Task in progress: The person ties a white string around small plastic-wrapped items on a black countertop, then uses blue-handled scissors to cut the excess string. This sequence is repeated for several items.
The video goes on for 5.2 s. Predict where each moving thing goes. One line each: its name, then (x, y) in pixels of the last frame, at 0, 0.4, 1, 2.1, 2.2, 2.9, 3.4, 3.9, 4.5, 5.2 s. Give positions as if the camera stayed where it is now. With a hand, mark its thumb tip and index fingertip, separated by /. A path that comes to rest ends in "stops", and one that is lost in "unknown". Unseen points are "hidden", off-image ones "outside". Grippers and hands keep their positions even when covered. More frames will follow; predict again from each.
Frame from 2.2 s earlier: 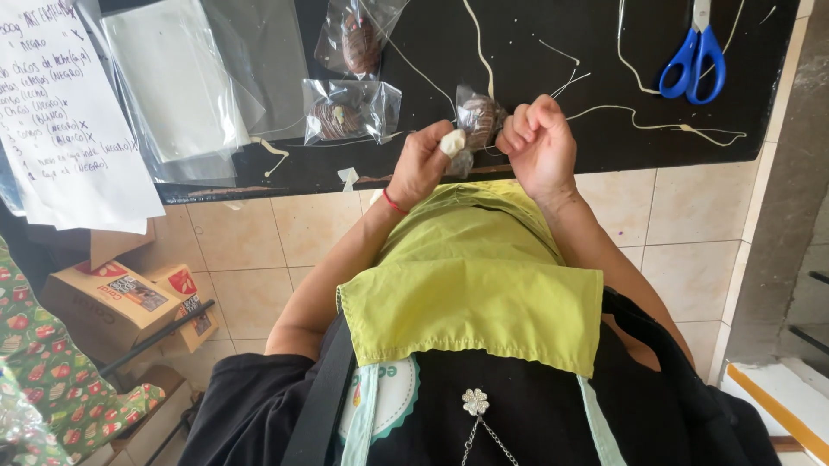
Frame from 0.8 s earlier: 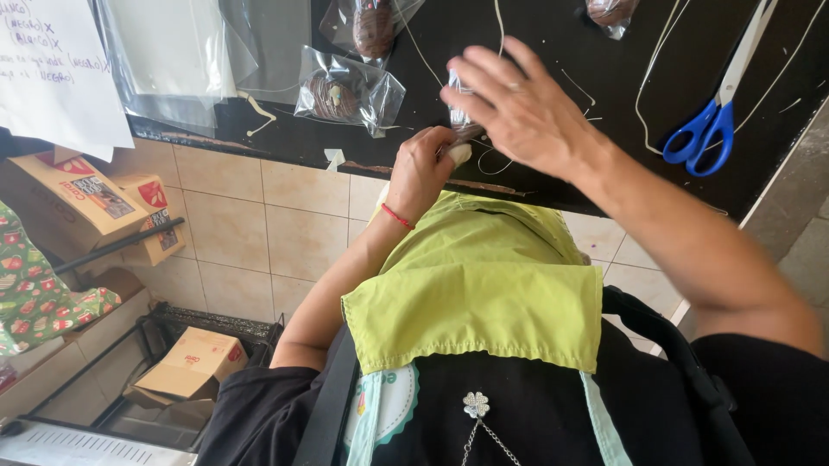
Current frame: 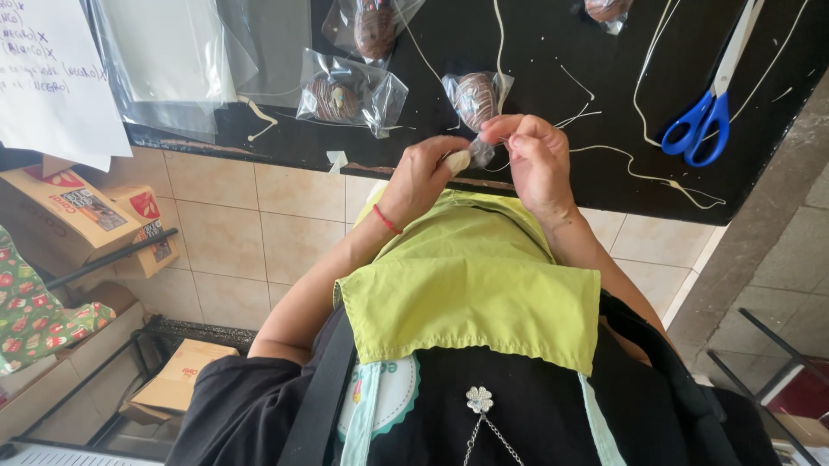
plastic-wrapped chocolate egg: (475, 100) (480, 106) (490, 109) (509, 101) (511, 100) (515, 109) (522, 100) (522, 97) (511, 103) (502, 106)
white string: (477, 137) (472, 136) (495, 125) (505, 79) (505, 76) hidden hidden hidden (511, 82) (510, 127)
left hand: (456, 161)/(471, 146) (454, 154)/(468, 143) (454, 127)/(474, 114) (507, 98)/(512, 91) (508, 95)/(510, 89) (499, 104)/(501, 106) (512, 95)/(509, 97) (513, 98)/(517, 96) (505, 116)/(515, 110) (500, 140)/(506, 135)
right hand: (511, 140)/(517, 160) (481, 143)/(474, 135) (503, 119)/(501, 123) (514, 67)/(511, 74) (518, 66)/(514, 72) (521, 86)/(536, 96) (514, 73)/(513, 69) (531, 82)/(513, 74) (525, 109)/(518, 105) (519, 130)/(513, 125)

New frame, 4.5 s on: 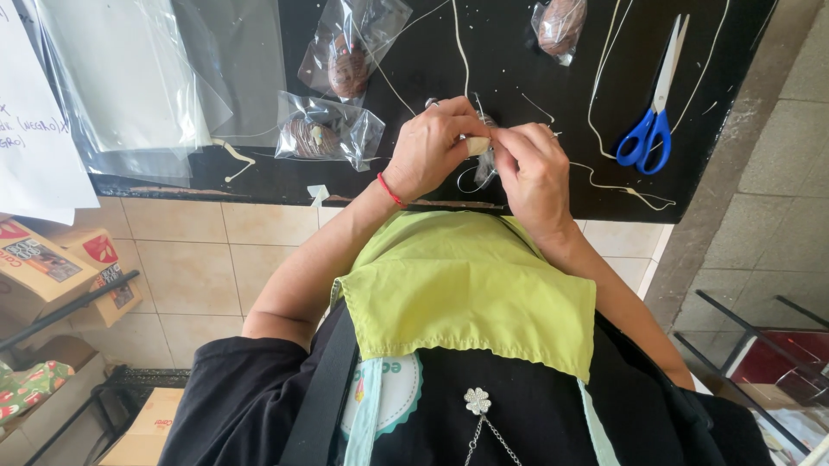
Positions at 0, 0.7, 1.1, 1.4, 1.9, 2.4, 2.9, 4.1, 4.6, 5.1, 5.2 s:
plastic-wrapped chocolate egg: (483, 132) (475, 135) (472, 135) (472, 138) (471, 142) (471, 142) (461, 144) (453, 143) stops
white string: (482, 114) (484, 154) (472, 158) (470, 163) (467, 167) (467, 168) (463, 176) (464, 177) (462, 173) stops
left hand: (478, 143)/(487, 138) (477, 167)/(482, 162) (460, 167)/(470, 164) (463, 172)/(469, 167) (461, 173)/(466, 172) (462, 179)/(462, 176) (445, 170)/(444, 172) (458, 180)/(458, 175) (451, 180)/(455, 178) (444, 177)/(449, 178) (444, 176)/(449, 177)
right hand: (497, 138)/(490, 134) (492, 155)/(486, 151) (476, 161)/(470, 159) (475, 166)/(472, 163) (471, 175)/(468, 166) (468, 176)/(467, 172) (478, 176)/(478, 178) (471, 183)/(471, 179) (480, 166)/(472, 162) (474, 159)/(471, 165) (477, 158)/(473, 166)

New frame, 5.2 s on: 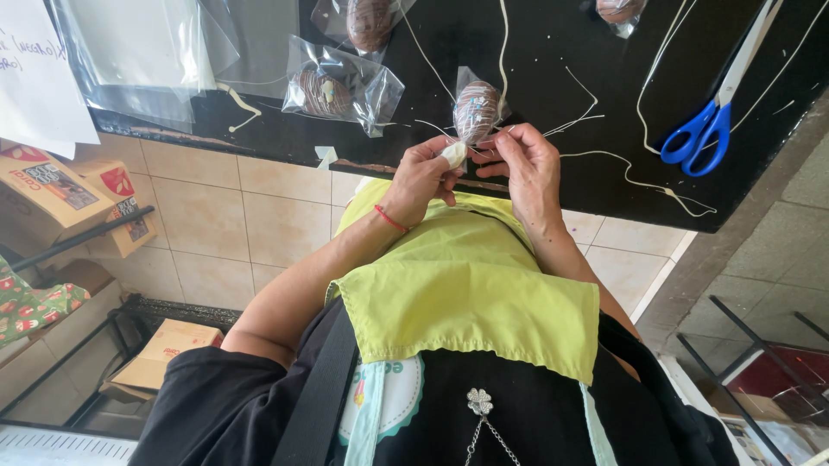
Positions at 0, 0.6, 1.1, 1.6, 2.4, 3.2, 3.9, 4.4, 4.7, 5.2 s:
plastic-wrapped chocolate egg: (477, 110) (471, 130) (465, 148) (472, 141) (481, 118) (487, 121) (482, 122) (478, 124) (486, 123) (487, 129)
white string: (474, 149) (446, 139) (461, 144) (461, 134) (478, 156) (475, 154) (470, 157) (467, 158) (474, 157) (474, 161)
left hand: (461, 149)/(466, 151) (466, 162)/(471, 166) (467, 158)/(471, 165) (470, 160)/(477, 165) (465, 156)/(471, 155) (473, 159)/(461, 155) (473, 167)/(463, 152) (463, 159)/(461, 153) (472, 160)/(469, 160) (468, 160)/(464, 161)
right hand: (500, 134)/(494, 142) (435, 134)/(451, 123) (440, 110)/(449, 124) (438, 90)/(444, 98) (498, 162)/(499, 170) (480, 160)/(475, 162) (476, 161)/(471, 163) (473, 166)/(470, 165) (481, 163)/(478, 163) (482, 163)/(480, 168)

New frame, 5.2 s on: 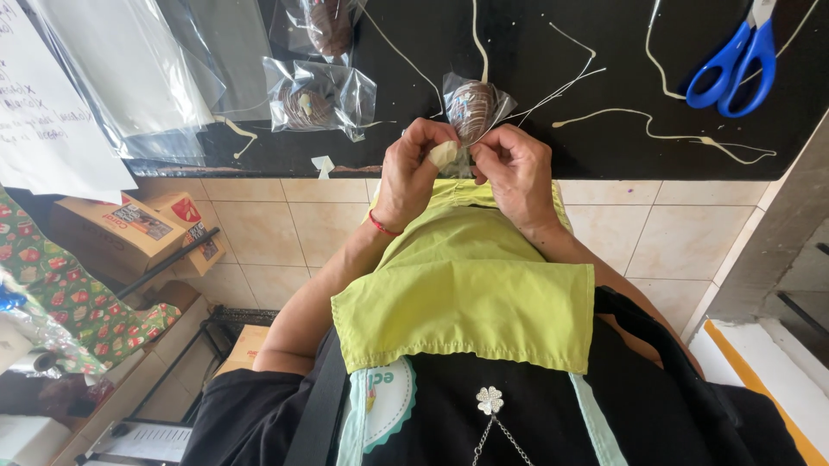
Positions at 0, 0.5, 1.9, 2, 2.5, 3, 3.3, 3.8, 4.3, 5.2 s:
plastic-wrapped chocolate egg: (471, 110) (473, 109) (483, 97) (485, 95) (478, 98) (480, 64) (491, 68) (495, 102) (515, 63) (577, 14)
blue-handled scissors: (755, 27) (755, 27) (755, 27) (755, 27) (761, 27) (784, 40) (650, 125) (571, 105) (578, 190) (607, 93)
white string: (464, 146) (462, 146) (459, 129) (462, 131) (434, 101) (451, 47) (481, 29) (500, 67) (483, 67) (529, 68)
left hand: (455, 147)/(452, 149) (452, 144)/(448, 142) (460, 123)/(457, 116) (462, 125)/(458, 113) (460, 130)/(446, 117) (447, 71)/(440, 54) (468, 49)/(463, 38) (487, 73)/(492, 65) (473, 43)/(477, 20) (509, 35)/(500, 16)
right hand: (475, 146)/(473, 152) (472, 150)/(468, 152) (486, 162)/(484, 157) (477, 154)/(476, 141) (719, 75)/(744, 58) (763, 91)/(783, 56) (638, 194)/(632, 142) (574, 160)/(562, 113) (588, 251)/(574, 200) (529, 164)/(636, 91)

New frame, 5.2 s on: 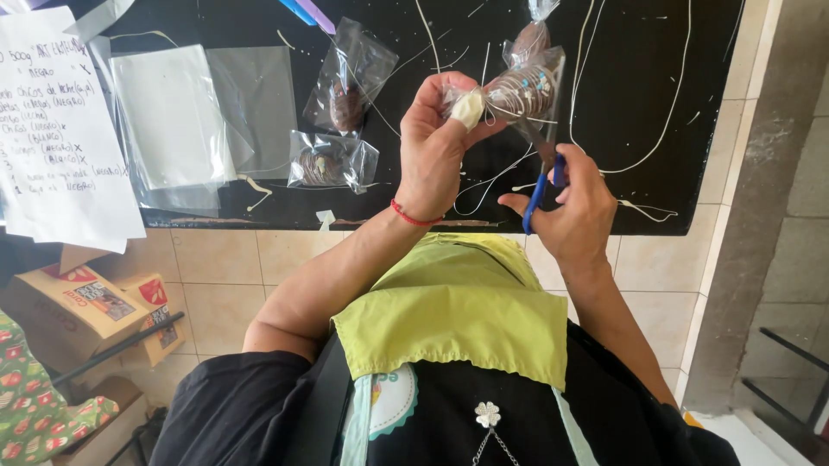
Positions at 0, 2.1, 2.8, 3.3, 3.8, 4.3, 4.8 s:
plastic-wrapped chocolate egg: (518, 95) (488, 34) stops
plastic-wrapped chocolate egg: (346, 98) (346, 98) (361, 100) (435, 142) (439, 136) stops
blue-handled scissors: (545, 155) (636, 130) stops
white string: (492, 114) (490, 0) stops
white string: (497, 177) (497, 177) (497, 177) (497, 177) (501, 170) (556, 114) (583, 227)
right hand: (496, 202)/(563, 150) (475, 49)/(475, 41) (358, 64)/(360, 59) (447, 117)/(446, 89) (526, 152)/(526, 158) (591, 104)/(590, 114) (651, 332)/(643, 327)

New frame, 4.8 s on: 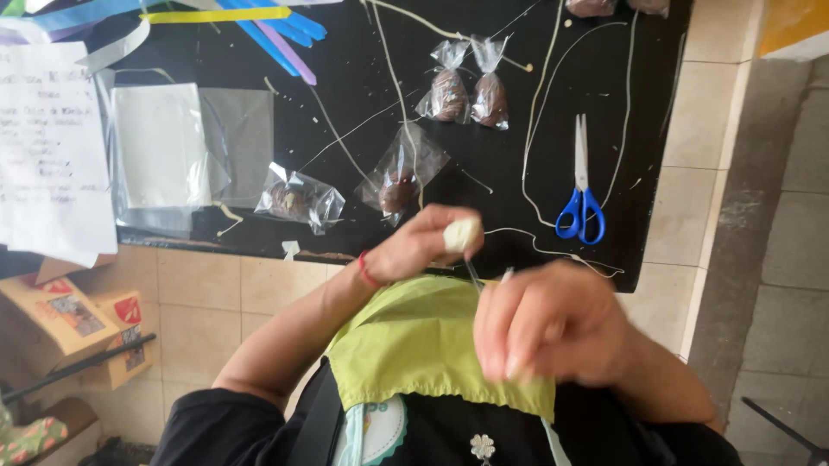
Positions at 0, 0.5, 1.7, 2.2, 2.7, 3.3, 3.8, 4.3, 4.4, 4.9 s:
plastic-wrapped chocolate egg: (399, 181) (399, 181) (407, 187) (405, 178) (387, 169) (417, 185) (432, 210) (431, 215) (426, 218) (418, 218)
white string: (474, 273) (451, 401) (441, 378) stops
left hand: (471, 230)/(475, 256) (409, 345)/(423, 357) (389, 168)/(396, 172) (390, 157)/(391, 168) (371, 146)/(379, 152) (379, 187)/(396, 178) (416, 214)/(414, 208) (413, 219)/(417, 212) (413, 215)/(415, 211) (405, 215)/(412, 204)
right hand: (522, 375)/(520, 370) outside (409, 158)/(411, 155) (407, 151)/(412, 149) (435, 129)/(443, 117) (429, 155)/(422, 168) (423, 177)/(421, 190) (417, 188)/(416, 204) (412, 191)/(415, 206) (401, 199)/(412, 191)

